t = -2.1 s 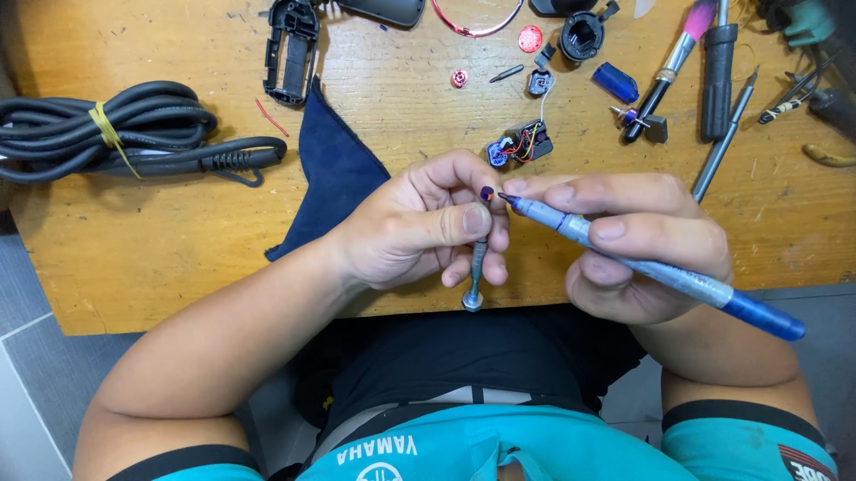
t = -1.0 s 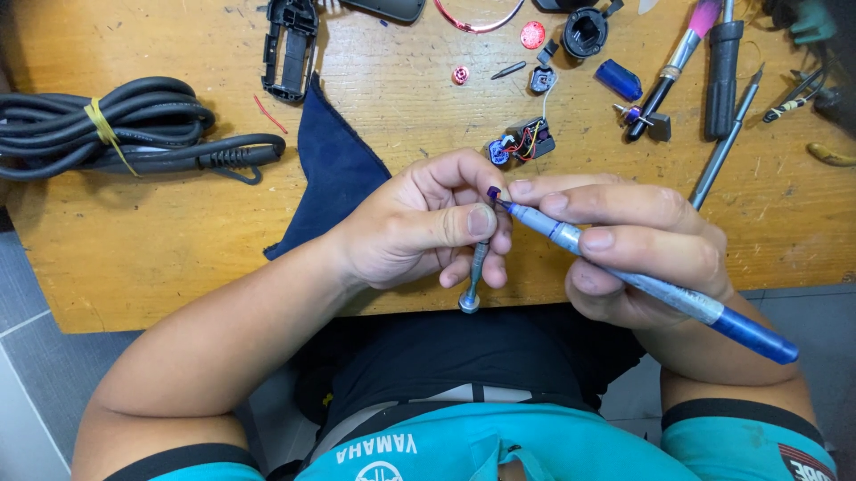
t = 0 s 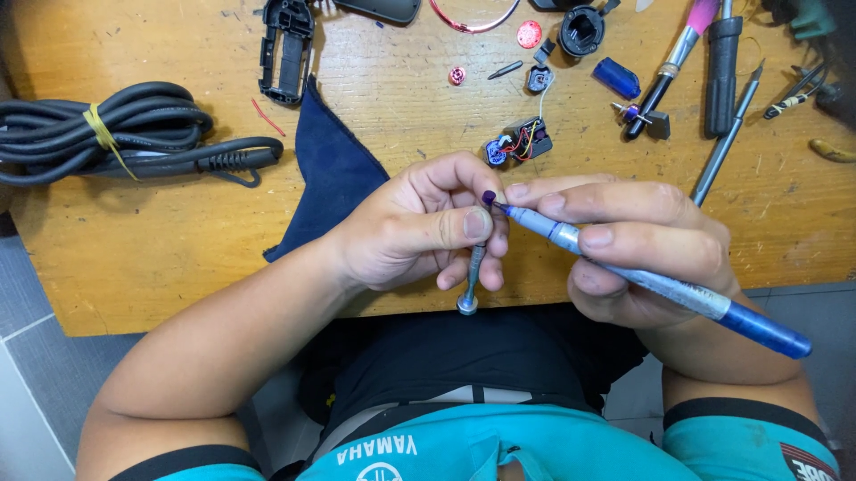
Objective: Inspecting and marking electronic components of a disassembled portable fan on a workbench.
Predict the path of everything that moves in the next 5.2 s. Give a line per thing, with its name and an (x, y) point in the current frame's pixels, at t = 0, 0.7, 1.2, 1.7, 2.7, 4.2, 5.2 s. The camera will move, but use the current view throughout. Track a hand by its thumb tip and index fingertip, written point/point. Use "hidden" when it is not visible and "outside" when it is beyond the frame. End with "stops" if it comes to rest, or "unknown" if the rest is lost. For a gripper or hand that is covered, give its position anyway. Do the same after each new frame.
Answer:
blue marker pen: (654, 279) (654, 274) (658, 275) (660, 276) (625, 191) (528, 213) (530, 197)
small silver precision screwdriver: (475, 263) (475, 263) (476, 261) (475, 262) (472, 272) (454, 225) (446, 174)
tiny purple and red button cap: (488, 196) (489, 196) (489, 195) (491, 196) (493, 227) (446, 192) (427, 105)
left hand: (483, 225)/(492, 204) (483, 225)/(494, 203) (483, 224)/(494, 202) (484, 225)/(495, 205) (481, 248)/(492, 236) (440, 216)/(455, 199) (433, 157)/(420, 115)
right hand: (587, 275)/(596, 241) (588, 271)/(598, 239) (588, 269)/(600, 235) (588, 270)/(601, 236) (541, 251)/(586, 195) (461, 252)/(500, 219) (456, 226)/(504, 195)

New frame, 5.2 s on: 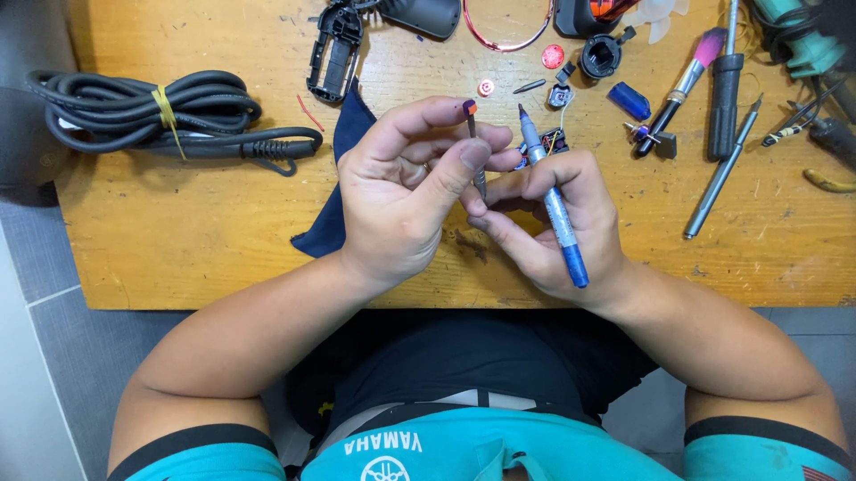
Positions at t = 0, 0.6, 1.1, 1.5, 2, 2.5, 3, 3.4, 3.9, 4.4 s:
blue marker pen: (552, 198) (551, 199) (706, 203) (684, 220) (681, 231) stops
small silver precision screwdriver: (479, 171) (479, 172) (502, 200) (513, 222) (517, 228) stops
tiny purple and red button cap: (469, 107) (469, 109) (508, 138) (528, 165) (530, 174) stops
left hand: (471, 153)/(462, 116) (472, 151)/(464, 115) (506, 180)/(501, 147) (518, 206)/(522, 170) (522, 213)/(528, 177) stops
right hand: (480, 223)/(529, 193) (479, 224)/(530, 195) (677, 210)/(657, 148) (616, 217)/(610, 175) (612, 227)/(609, 187) (609, 228)/(605, 193) stops

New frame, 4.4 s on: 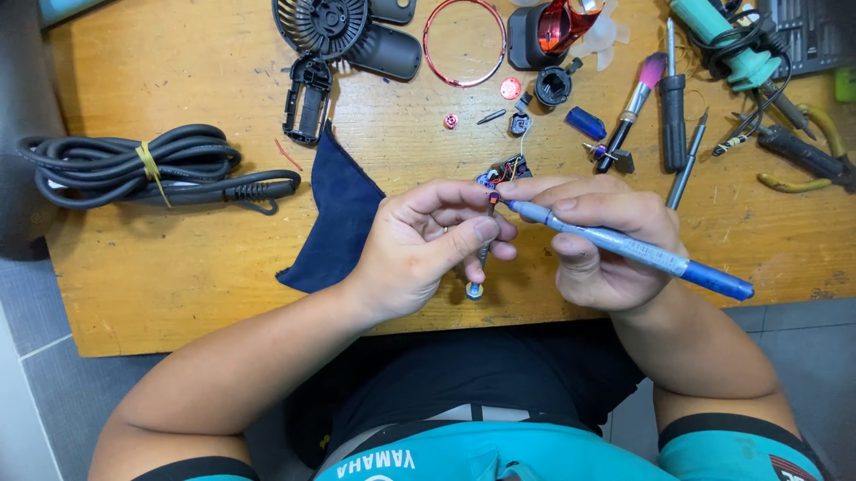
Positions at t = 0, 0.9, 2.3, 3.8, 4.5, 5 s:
blue marker pen: (626, 246) (624, 229) (610, 235) (611, 237) stops
left hand: (487, 233)/(491, 202) (487, 218)/(494, 192) (483, 214)/(488, 191) (485, 218)/(491, 193) stops
right hand: (566, 243)/(554, 211) (554, 221)/(546, 201) (544, 225)/(541, 201) (545, 227)/(545, 203) (543, 235)/(544, 205) (545, 236)/(546, 206)

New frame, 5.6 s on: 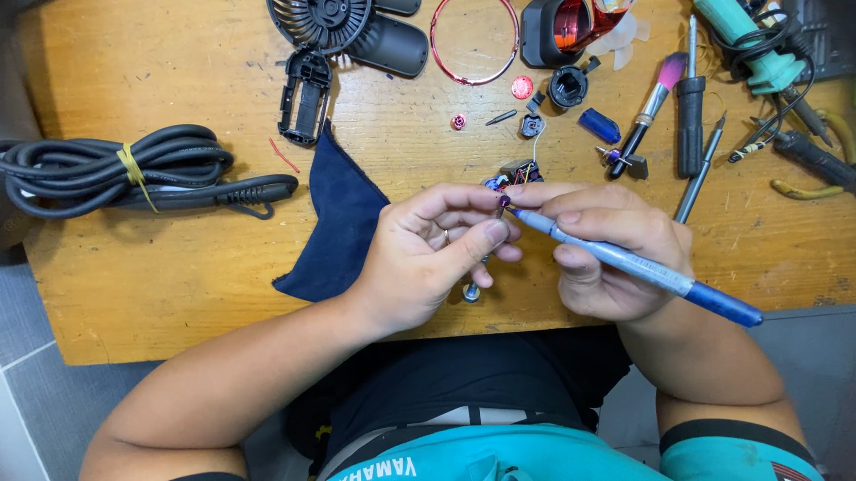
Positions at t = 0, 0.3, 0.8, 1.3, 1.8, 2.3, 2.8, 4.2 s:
blue marker pen: (633, 263) (637, 263) (631, 269) (627, 270) (631, 268) (644, 261) (658, 252) (621, 256)
small silver precision screwdriver: (484, 258) (485, 257) (483, 258) (483, 256) (483, 257) (484, 258) (486, 258) (476, 335)
tiny purple and red button cap: (504, 200) (507, 203) (506, 202) (505, 201) (507, 203) (509, 207) (511, 210) (531, 295)
left hand: (498, 235)/(502, 206) (499, 237)/(502, 208) (499, 236)/(501, 206) (498, 237)/(499, 205) (498, 238)/(502, 208) (500, 239)/(504, 210) (502, 243)/(506, 215) (501, 315)/(521, 300)
right hand: (564, 256)/(563, 223) (570, 257)/(570, 222) (564, 257)/(564, 224) (560, 260)/(563, 224) (561, 256)/(563, 223) (575, 252)/(571, 221) (599, 242)/(591, 209) (549, 306)/(563, 255)

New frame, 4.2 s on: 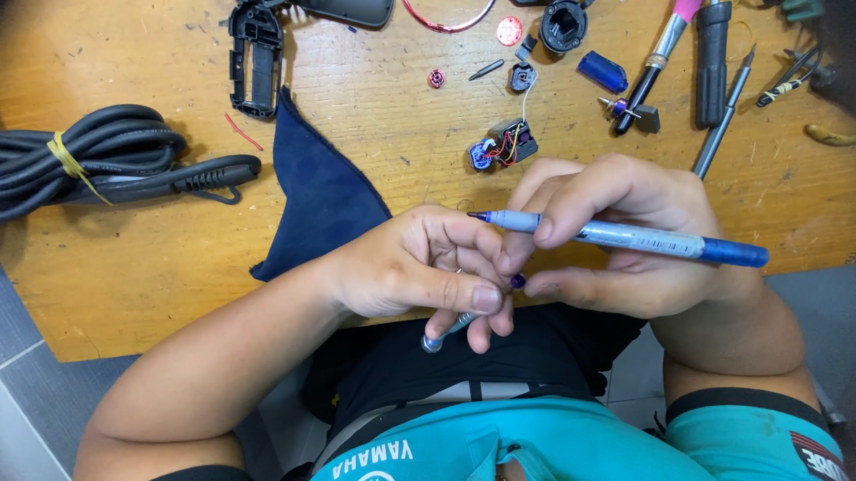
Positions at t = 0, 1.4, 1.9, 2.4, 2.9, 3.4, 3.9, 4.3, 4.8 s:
blue marker pen: (618, 237) (582, 172) (573, 175) (568, 176) (564, 175) (555, 175) (568, 168) (559, 173) (554, 177)
small silver precision screwdriver: (465, 319) (460, 226) (413, 281) stops
tiny purple and red button cap: (518, 281) hidden hidden (508, 139) (504, 141) (508, 139) (511, 137) (507, 138) hidden
left hand: (487, 301)/(510, 283) (482, 215)/(483, 189) (512, 176)/(504, 114) (491, 150)/(503, 117) (482, 149)/(495, 119) stops
right hand: (536, 295)/(548, 239) (515, 149)/(535, 135) (510, 147)/(531, 133) (509, 147)/(531, 137) (506, 151)/(529, 146) (505, 152)/(525, 148) (510, 163)/(540, 144) (503, 164)/(531, 147) (504, 163)/(524, 155)

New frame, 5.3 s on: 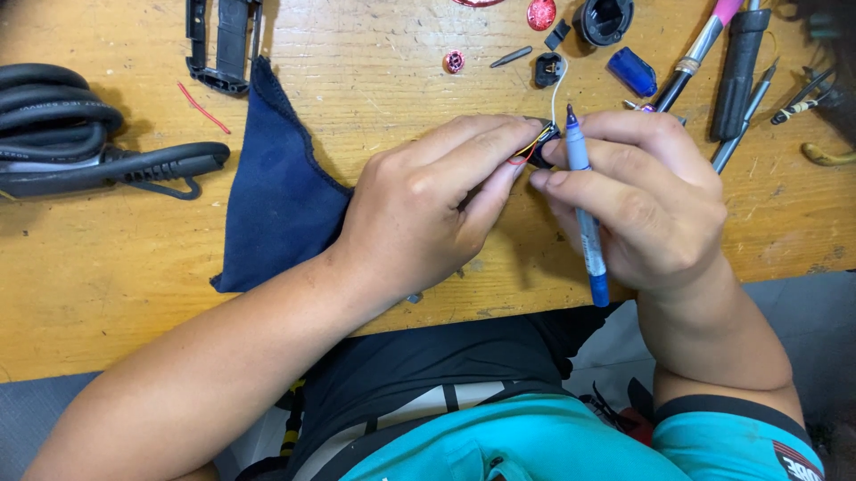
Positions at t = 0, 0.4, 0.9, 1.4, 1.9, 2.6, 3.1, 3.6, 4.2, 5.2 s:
blue marker pen: (586, 208) (568, 212) (587, 206) (754, 168) (738, 141) (715, 147) (739, 151) (754, 140) (792, 118) (712, 73)
small silver precision screwdriver: (413, 297) (413, 297) (413, 297) (413, 297) (413, 297) (413, 297) (413, 297) (413, 297) (413, 297) (475, 258)
left hand: (513, 157)/(536, 128) (514, 157)/(537, 129) (517, 160)/(538, 133) (541, 241)/(517, 100) unknown
right hand: (541, 186)/(546, 176) (556, 180)/(536, 179) (527, 186)/(555, 177) (692, 122)/(738, 107) (690, 96)/(703, 81) (666, 104)/(679, 90) (702, 100)/(684, 97) (693, 112)/(721, 86) (789, 74)/(840, 5) (669, 78)/(707, 44)

